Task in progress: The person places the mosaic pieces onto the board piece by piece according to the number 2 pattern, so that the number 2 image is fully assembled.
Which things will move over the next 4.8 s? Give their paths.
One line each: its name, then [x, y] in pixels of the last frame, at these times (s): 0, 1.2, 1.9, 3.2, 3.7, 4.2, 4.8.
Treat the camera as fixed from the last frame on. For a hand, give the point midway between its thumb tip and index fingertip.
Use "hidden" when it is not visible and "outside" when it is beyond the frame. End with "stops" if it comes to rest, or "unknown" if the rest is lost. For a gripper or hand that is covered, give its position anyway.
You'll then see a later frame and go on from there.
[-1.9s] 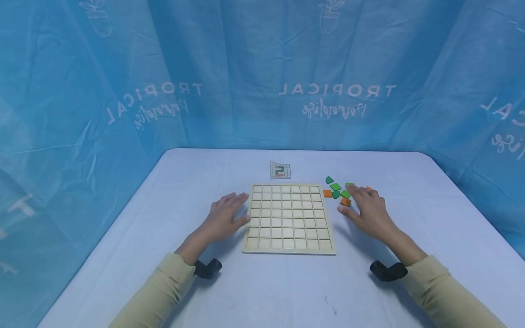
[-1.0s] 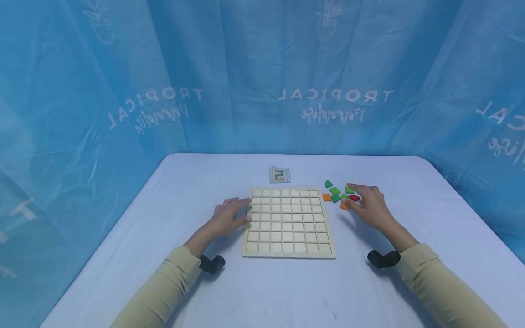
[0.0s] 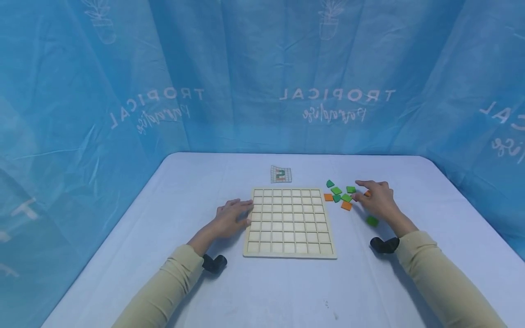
orange square tile: hidden [366, 203] [366, 203] [337, 194] [310, 197] [293, 196] [280, 193]
right hand: [348, 188] [362, 203] [360, 203] [331, 195] [304, 198] [285, 196] [273, 193]

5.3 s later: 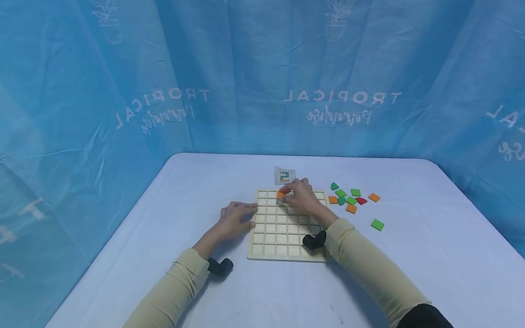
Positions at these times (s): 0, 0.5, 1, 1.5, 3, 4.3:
right hand: [273, 195] [274, 199] [274, 200] [274, 199] [347, 207] [371, 224]

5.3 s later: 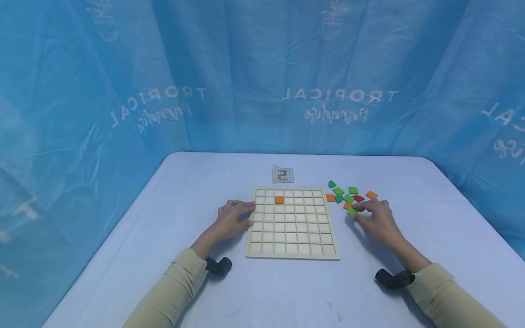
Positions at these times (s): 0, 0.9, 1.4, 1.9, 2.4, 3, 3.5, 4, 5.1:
light green square tile: [352, 211] [304, 195] [291, 195] [289, 198] stops
right hand: [346, 211] [296, 196] [284, 195] [282, 198] [282, 199] [282, 200] [281, 199] [291, 195] [335, 198]

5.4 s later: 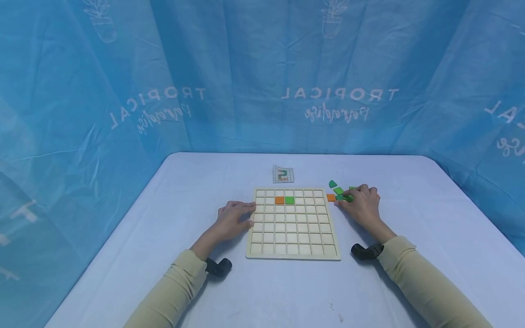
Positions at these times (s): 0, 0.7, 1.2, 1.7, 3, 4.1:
dark green rounded tile: [340, 198] [342, 200] [341, 199] [336, 193] [300, 193] [300, 200]
right hand: [335, 198] [337, 199] [338, 199] [330, 195] [293, 194] [292, 200]

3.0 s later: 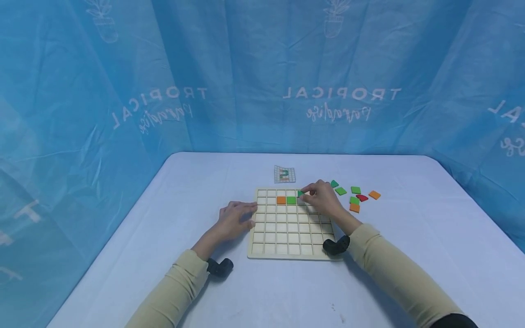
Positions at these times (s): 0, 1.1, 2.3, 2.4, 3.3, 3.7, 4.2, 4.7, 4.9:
right hand: [295, 194] [293, 200] [297, 195] [301, 193] [331, 190] [332, 189] [333, 190] [337, 194] [337, 195]

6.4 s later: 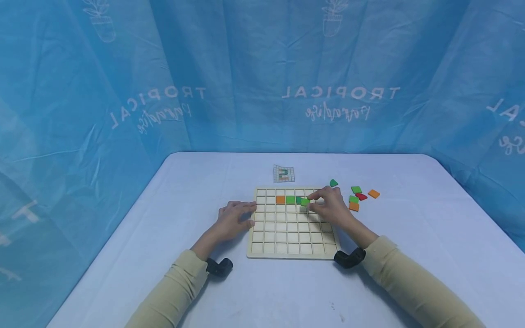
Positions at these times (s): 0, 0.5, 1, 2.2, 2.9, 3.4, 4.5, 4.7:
right hand: [301, 203] [297, 204] [297, 205] [297, 204] [323, 183] [330, 183] [329, 187] [329, 189]

